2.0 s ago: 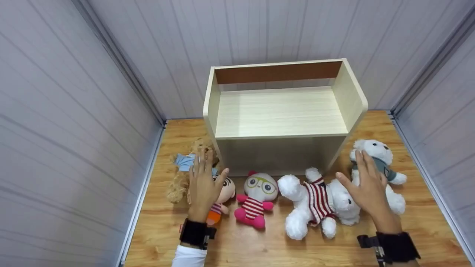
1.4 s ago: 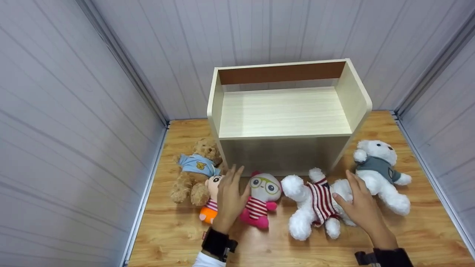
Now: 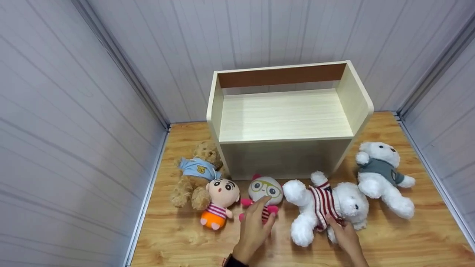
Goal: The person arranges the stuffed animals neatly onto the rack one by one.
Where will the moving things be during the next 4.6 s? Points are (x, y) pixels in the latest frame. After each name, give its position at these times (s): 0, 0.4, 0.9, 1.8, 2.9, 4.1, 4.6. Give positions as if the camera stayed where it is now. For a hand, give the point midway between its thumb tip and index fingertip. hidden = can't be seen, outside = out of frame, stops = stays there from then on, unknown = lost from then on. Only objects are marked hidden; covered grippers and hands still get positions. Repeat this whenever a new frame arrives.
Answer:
left hand: (270, 203) (281, 205) (290, 207) (287, 204) (265, 176) (212, 109) (212, 111)

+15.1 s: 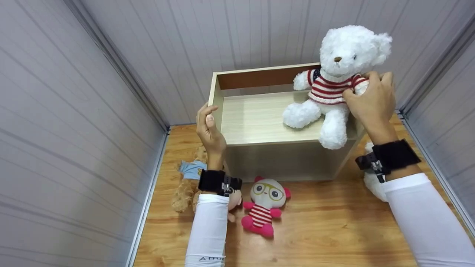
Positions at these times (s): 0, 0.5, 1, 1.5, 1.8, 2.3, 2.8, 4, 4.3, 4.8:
right hand: (354, 83) (355, 84) (357, 84) (361, 86) (361, 92) (370, 114) (386, 139) (383, 169) (381, 171) (373, 179)

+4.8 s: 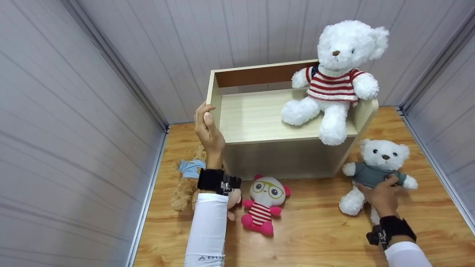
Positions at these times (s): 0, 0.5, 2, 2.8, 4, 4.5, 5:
white teddy bear in gray-green shirt: (376, 176) (375, 179) (365, 196) (361, 201) (324, 209) (311, 209) (306, 196)
right hand: (374, 178) (373, 181) (363, 198) (361, 204) (327, 209) (313, 208) (309, 197)

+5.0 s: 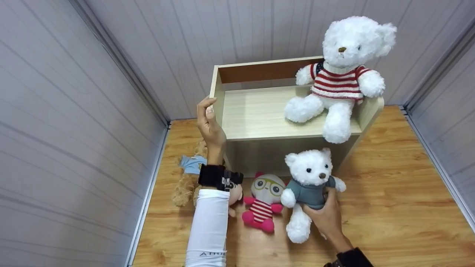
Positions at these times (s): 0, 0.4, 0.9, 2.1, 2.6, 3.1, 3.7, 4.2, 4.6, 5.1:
white teddy bear in gray-green shirt: (310, 193) (312, 175) (313, 162) (309, 149) stops
right hand: (311, 195) (312, 177) (313, 162) (311, 156) (312, 152) (313, 150) (314, 156) (322, 162) (356, 141) (370, 105)

